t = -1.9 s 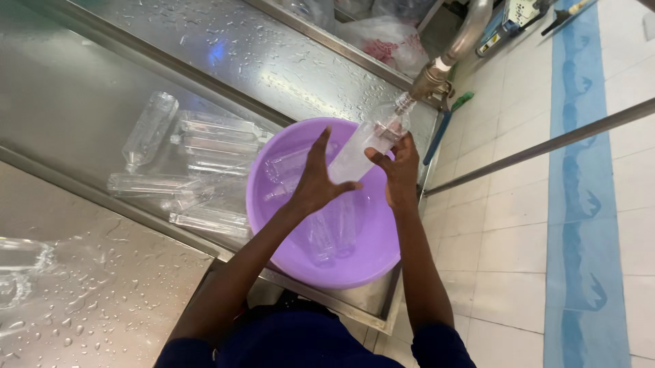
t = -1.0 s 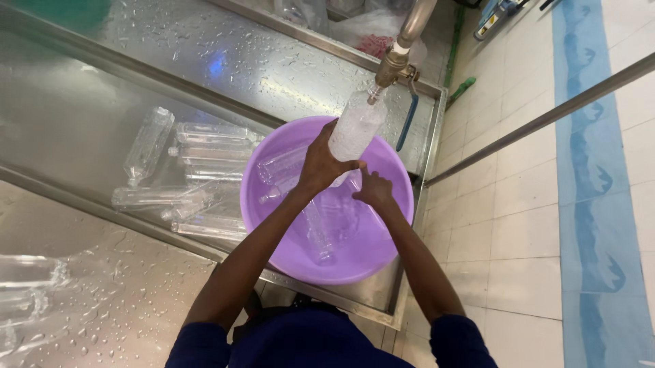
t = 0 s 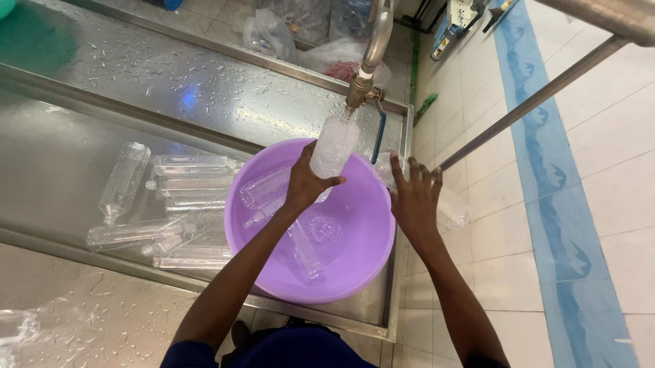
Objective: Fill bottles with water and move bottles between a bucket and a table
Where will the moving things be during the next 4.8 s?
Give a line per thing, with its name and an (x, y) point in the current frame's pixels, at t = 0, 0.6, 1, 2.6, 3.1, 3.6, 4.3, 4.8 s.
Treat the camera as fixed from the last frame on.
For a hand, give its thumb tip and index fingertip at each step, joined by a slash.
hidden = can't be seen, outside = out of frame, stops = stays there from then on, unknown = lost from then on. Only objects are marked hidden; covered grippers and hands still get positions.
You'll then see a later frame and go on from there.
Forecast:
clear plastic bottle: (334, 148) (334, 149) (328, 153) outside outside outside outside outside
clear plastic bottle: (422, 194) (393, 161) (383, 156) hidden hidden hidden (304, 172) (303, 168)
left hand: (347, 186)/(320, 147) (347, 185)/(319, 147) (341, 192)/(312, 153) outside outside outside outside outside
right hand: (396, 197)/(394, 158) (378, 180)/(401, 136) (364, 180)/(389, 133) unknown

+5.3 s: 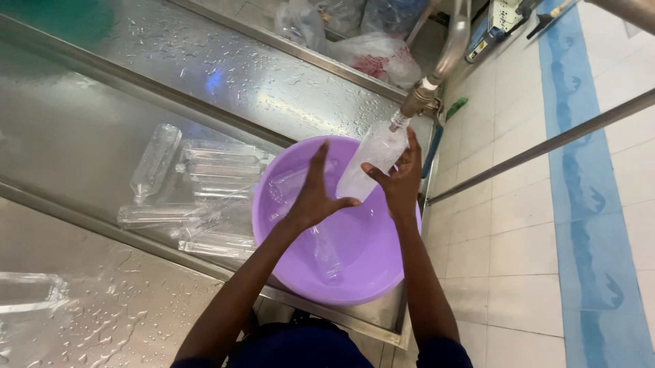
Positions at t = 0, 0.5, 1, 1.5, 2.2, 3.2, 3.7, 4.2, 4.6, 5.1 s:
clear plastic bottle: (372, 160) (369, 151) (374, 150) (374, 153) (335, 179) outside outside outside hidden hidden
clear plastic bottle: (324, 250) (326, 249) (400, 226) (494, 193) (391, 177) hidden hidden (367, 163) (369, 165) (367, 155)
left hand: (360, 213)/(322, 150) (379, 180)/(358, 137) (384, 182)/(359, 139) (385, 184)/(358, 143) (353, 206)/(325, 170) outside outside outside (217, 250)/(162, 250) (378, 189)/(355, 145)
right hand: (362, 175)/(414, 135) (307, 218)/(328, 188) (385, 235)/(365, 218) (470, 216)/(449, 181) (380, 200)/(411, 165) unknown

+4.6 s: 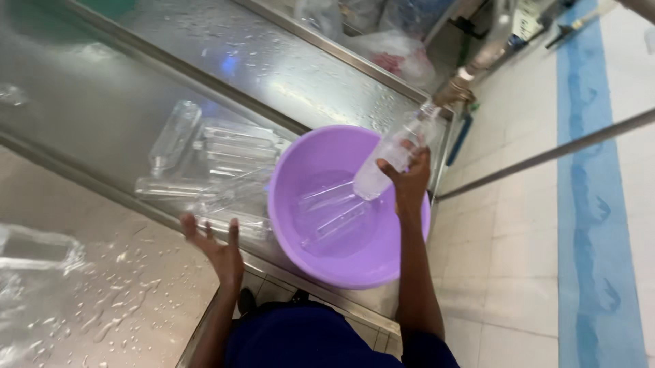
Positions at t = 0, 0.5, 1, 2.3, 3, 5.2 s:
clear plastic bottle: (394, 155) (397, 145) (394, 148) (401, 143) (395, 149) hidden
clear plastic bottle: (330, 195) (330, 195) (347, 217) (487, 212) (452, 178) (395, 152)
left hand: (242, 226)/(189, 221) (403, 179)/(383, 134) (402, 180)/(382, 136) (403, 182)/(384, 136) (399, 187)/(380, 143) unknown
right hand: (376, 167)/(410, 150) (399, 167)/(425, 137) (337, 244)/(324, 209) (477, 225)/(477, 196) (433, 195)/(470, 172) (382, 160)/(405, 155)

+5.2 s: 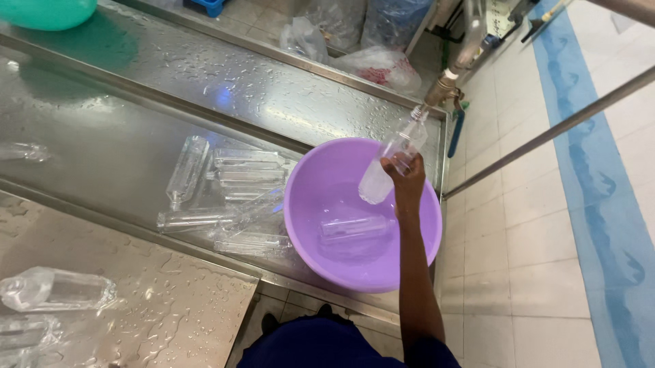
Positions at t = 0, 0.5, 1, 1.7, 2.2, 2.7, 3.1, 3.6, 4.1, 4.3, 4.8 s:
clear plastic bottle: (394, 158) (393, 159) (400, 162) (413, 166) (403, 165) (402, 155) (404, 157) (400, 159) (395, 162) (392, 166) (310, 189)
clear plastic bottle: (354, 229) (354, 229) (354, 229) (354, 229) (351, 236) (389, 215) (424, 199) (370, 238) (404, 203) (415, 182) (395, 165)
right hand: (383, 167)/(404, 160) (381, 169)/(404, 154) (392, 174)/(406, 153) (406, 181)/(417, 145) (352, 250)/(355, 210) (392, 224)/(388, 199) (426, 213)/(421, 199) (375, 226)/(363, 213) (394, 204)/(428, 187) (410, 192)/(448, 164) (381, 181)/(426, 152)

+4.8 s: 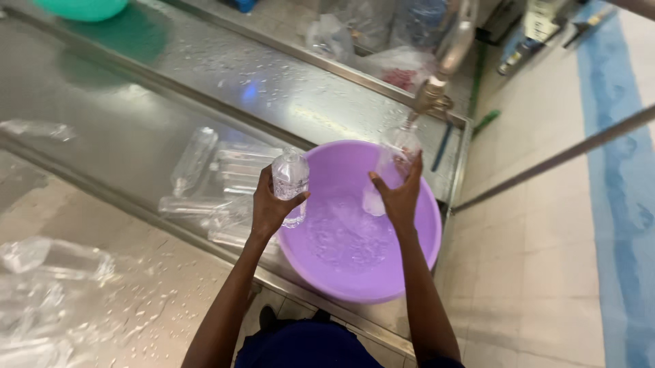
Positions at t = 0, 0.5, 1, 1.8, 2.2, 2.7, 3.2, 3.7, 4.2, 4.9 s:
clear plastic bottle: (291, 186) (107, 305) (46, 336) outside outside outside outside outside hidden hidden
clear plastic bottle: (390, 169) (384, 167) (395, 168) (380, 163) (387, 160) (390, 164) (386, 162) (391, 168) (385, 166) (390, 147)
clear plastic bottle: (235, 212) (235, 212) (235, 212) (235, 212) (222, 206) (352, 210) stops
clear plastic bottle: (241, 237) (241, 237) (241, 237) (241, 237) (241, 237) (242, 238) (312, 222) (340, 237) stops
clear plastic bottle: hidden hidden hidden (248, 207) (248, 207) (248, 207) (248, 207) (258, 224) (233, 231) (334, 252)
left hand: (310, 201)/(278, 170) (139, 301)/(87, 307) (71, 319)/(13, 353) (194, 213)/(188, 219) (186, 191)/(185, 194) (245, 254)/(253, 222) (303, 245)/(297, 200) (266, 208)/(257, 190) (248, 255)/(248, 214) (397, 187)/(375, 136)
right hand: (368, 183)/(420, 157) (367, 176)/(404, 159) (391, 184)/(391, 171) (366, 171)/(410, 144) (367, 176)/(416, 147) (370, 178)/(422, 148) (367, 176)/(422, 145) (372, 179)/(422, 148) (365, 177)/(415, 143) (376, 171)/(417, 137)

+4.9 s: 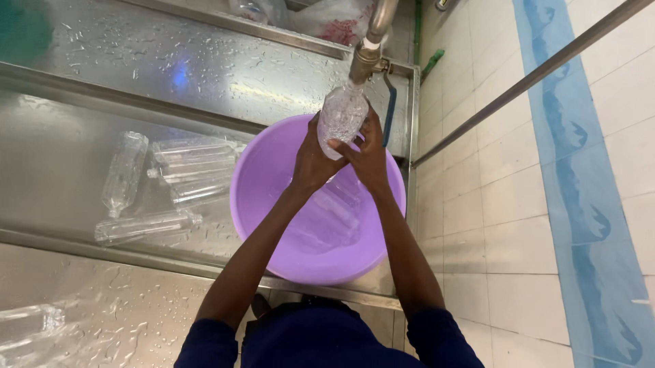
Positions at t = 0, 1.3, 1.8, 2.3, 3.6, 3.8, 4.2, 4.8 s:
clear plastic bottle: (341, 121) (233, 188) outside outside hidden hidden hidden hidden
clear plastic bottle: (338, 199) (341, 144) (332, 144) (335, 139) (351, 136) (351, 140) (349, 136) (342, 129)
clear plastic bottle: (201, 188) (201, 188) (201, 188) (201, 188) (199, 188) (189, 174) (287, 178) (308, 211)
left hand: (356, 164)/(322, 113) (268, 211)/(220, 189) (117, 353)/outside outside (191, 207)/(195, 170) (186, 204)/(176, 170) (295, 213)/(267, 171) (355, 159)/(331, 106)
right hand: (331, 152)/(366, 105) (328, 161)/(364, 129) (326, 139)/(358, 125) (331, 141)/(354, 125) (331, 150)/(367, 117) (333, 152)/(367, 120) (332, 152)/(367, 118) (370, 129)/(368, 116)

